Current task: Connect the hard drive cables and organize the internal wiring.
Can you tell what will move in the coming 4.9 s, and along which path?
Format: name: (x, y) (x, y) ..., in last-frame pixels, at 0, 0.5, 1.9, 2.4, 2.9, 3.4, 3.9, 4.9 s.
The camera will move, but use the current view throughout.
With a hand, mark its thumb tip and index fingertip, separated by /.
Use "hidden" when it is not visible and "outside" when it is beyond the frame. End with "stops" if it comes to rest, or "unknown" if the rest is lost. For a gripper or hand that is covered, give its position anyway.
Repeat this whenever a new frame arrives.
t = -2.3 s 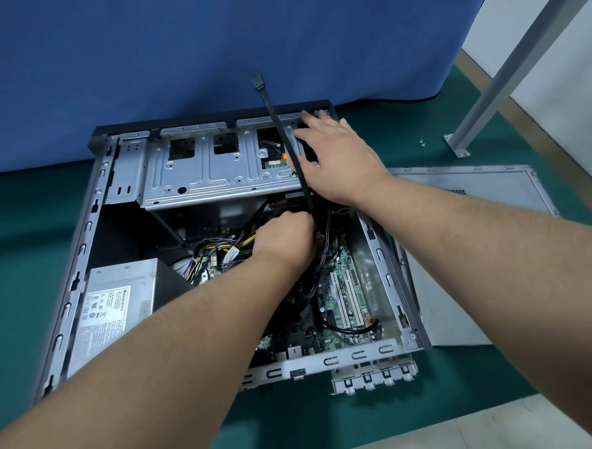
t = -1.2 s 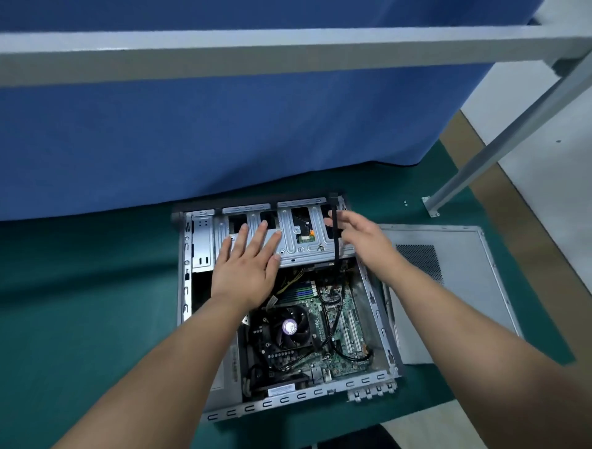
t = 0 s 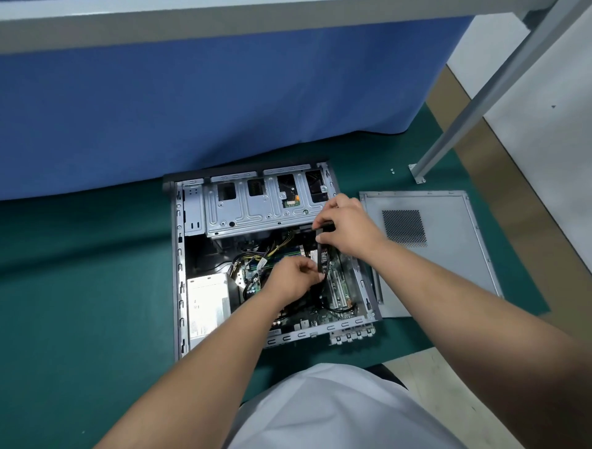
black SATA cable: (320, 258) (322, 245) (321, 248) (322, 248) (323, 249) (319, 253) stops
left hand: (321, 271)/(317, 272) (318, 235)/(321, 235) (317, 232)/(323, 238) (317, 228)/(325, 238) (325, 230)/(328, 238) (309, 233)/(310, 237) (232, 232)/(272, 196) (272, 236)/(274, 199)
right hand: (315, 240)/(313, 231) (320, 238)/(313, 217) (332, 204)/(331, 175) (332, 204)/(332, 175) (332, 204)/(332, 176) (331, 203)/(335, 174) (351, 260)/(349, 215) (344, 251)/(354, 223)

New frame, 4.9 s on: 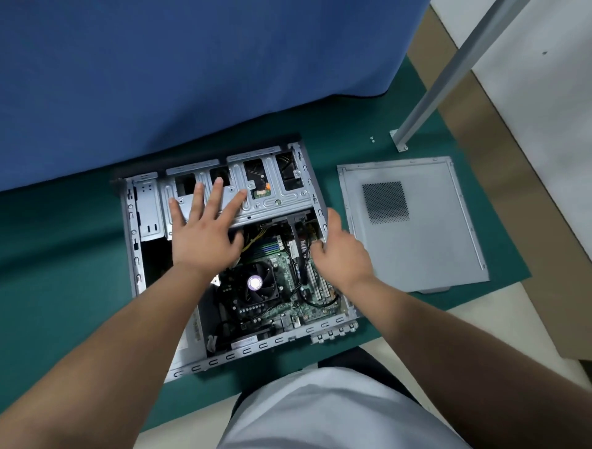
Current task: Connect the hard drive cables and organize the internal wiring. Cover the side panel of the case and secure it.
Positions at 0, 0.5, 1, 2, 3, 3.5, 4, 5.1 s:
gray vented side panel: (413, 224) (413, 224) (411, 230) (438, 209) (301, 230) (240, 267) stops
left hand: (241, 230)/(239, 189) (304, 188)/(314, 168) (390, 250)/(375, 235) (477, 189)/(441, 174) (214, 263)/(219, 225) (122, 281)/(131, 295) (127, 287)/(136, 286) (182, 267)/(161, 235)
right hand: (320, 240)/(329, 208) (401, 221)/(403, 209) (477, 245)/(480, 242) (486, 207)/(452, 207) (381, 220)/(381, 229) (332, 239)/(332, 241) (328, 240)/(340, 239) (291, 252)/(312, 211)

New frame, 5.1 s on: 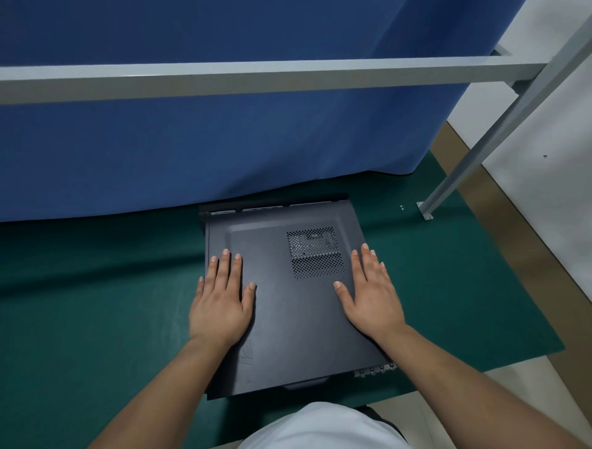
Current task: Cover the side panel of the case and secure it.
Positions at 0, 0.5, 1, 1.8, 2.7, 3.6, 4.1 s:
left hand: (249, 281)/(234, 254) (279, 357)/(283, 308) (253, 387)/(283, 328) (269, 387)/(283, 326) (281, 369)/(284, 323) (235, 387)/(207, 333) (235, 389)/(201, 334)
right hand: (339, 281)/(357, 250) (330, 298)/(350, 259) (342, 373)/(341, 305) (343, 370)/(341, 305) (337, 366)/(339, 303) (374, 356)/(378, 317) (375, 358)/(379, 319)

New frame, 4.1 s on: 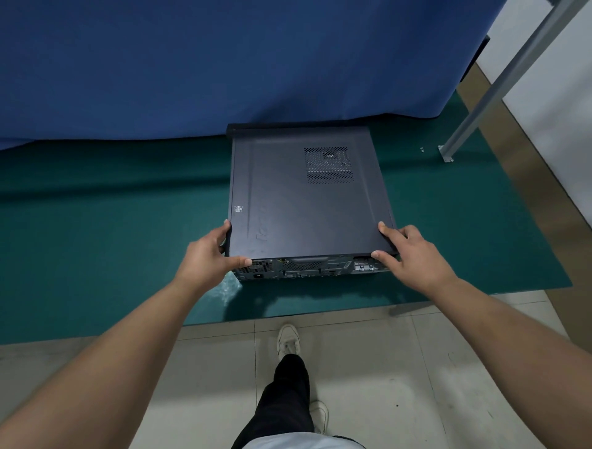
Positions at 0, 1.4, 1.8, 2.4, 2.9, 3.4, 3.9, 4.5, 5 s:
yellow and green screwdriver: hidden hidden (379, 217) (379, 217) (379, 217) (379, 217) (379, 217) (379, 217) (388, 201)
small silver screw: (423, 151) (423, 151) (423, 151) (423, 151) (420, 155) (393, 159) (376, 168) (368, 170) (365, 171)
left hand: (251, 263)/(225, 222) (265, 202)/(259, 188) (349, 153)/(349, 141) (367, 131)/(363, 130) (367, 132)/(364, 130) (388, 145)/(392, 142) (374, 167)/(377, 166) (364, 170)/(366, 169) (362, 172)/(364, 171)
right hand: (374, 252)/(382, 226) (365, 200)/(390, 196) (388, 178)/(391, 183) (424, 151)/(427, 152) (420, 157)/(419, 159) (395, 161)/(395, 155) (379, 170)/(378, 169) (393, 215)/(395, 217) (392, 208)/(392, 212)

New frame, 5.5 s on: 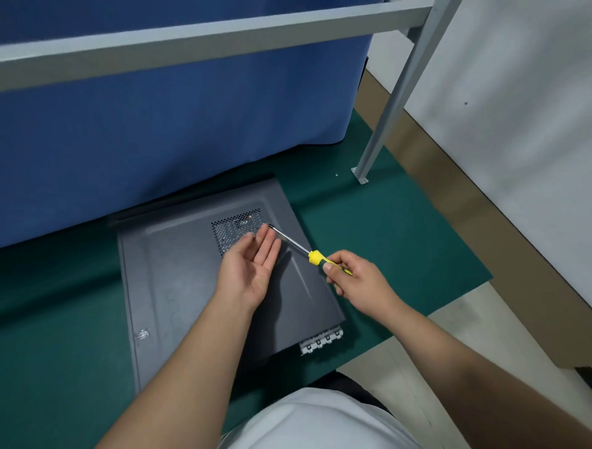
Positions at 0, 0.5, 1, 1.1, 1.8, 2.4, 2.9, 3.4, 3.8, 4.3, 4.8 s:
yellow and green screwdriver: (316, 258) (308, 316) (339, 347) (345, 355) (366, 393) (367, 391) (364, 387) (357, 389) (363, 389) (364, 385) (358, 387)
small silver screw: (254, 236) (250, 284) (277, 315) (283, 322) (322, 344) (336, 334) (335, 330) (339, 339) stops
left hand: (257, 240)/(256, 237) (254, 288)/(255, 280) (283, 319)/(285, 313) (286, 324)/(288, 318) (324, 343)/(331, 343) (336, 337)/(341, 337) (339, 339)/(341, 336) (359, 366)/(351, 364) (357, 370)/(361, 362) (367, 359)/(355, 369) (349, 364)/(338, 339)
right hand: (326, 267)/(325, 273) (318, 327)/(319, 332) (355, 364)/(356, 365) (361, 370)/(362, 371) (377, 411)/(375, 411) (375, 409)/(370, 408) (373, 403)/(366, 407) (367, 408)/(360, 410) (370, 401)/(357, 421) (366, 402)/(367, 415) (360, 406)/(371, 410)

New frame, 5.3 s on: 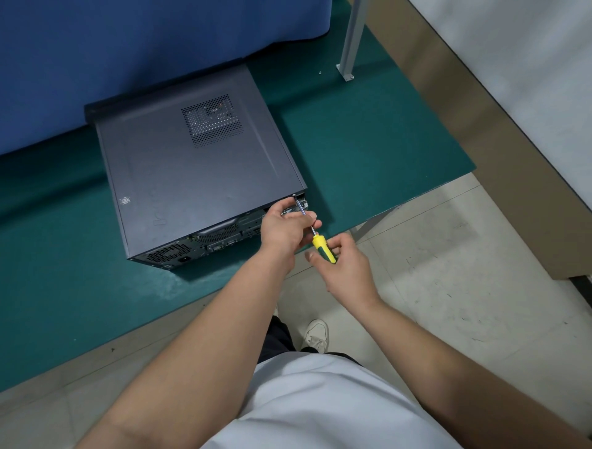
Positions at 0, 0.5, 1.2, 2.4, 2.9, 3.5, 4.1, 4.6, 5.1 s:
yellow and green screwdriver: (319, 242) (320, 239) (316, 146) (324, 71) (314, 89) (262, 133) (227, 190) (238, 180) (208, 214)
small silver screw: (320, 72) (320, 72) (320, 72) hidden (302, 92) (232, 139) (198, 189) (198, 181) (152, 187)
left hand: (312, 218)/(295, 202) (315, 212)/(296, 200) (252, 137)/(256, 126) (252, 78)/(250, 73) (254, 78)/(251, 71) (233, 146)/(239, 142) (200, 193)/(202, 195) (191, 186)/(188, 184) (158, 192)/(153, 185)
right hand: (310, 249)/(324, 252) (318, 237)/(313, 251) (294, 145)/(311, 159) (318, 72)/(322, 77) (303, 92)/(307, 101) (231, 142)/(239, 147) (197, 183)/(204, 194) (210, 165)/(221, 190) (208, 217)/(213, 213)

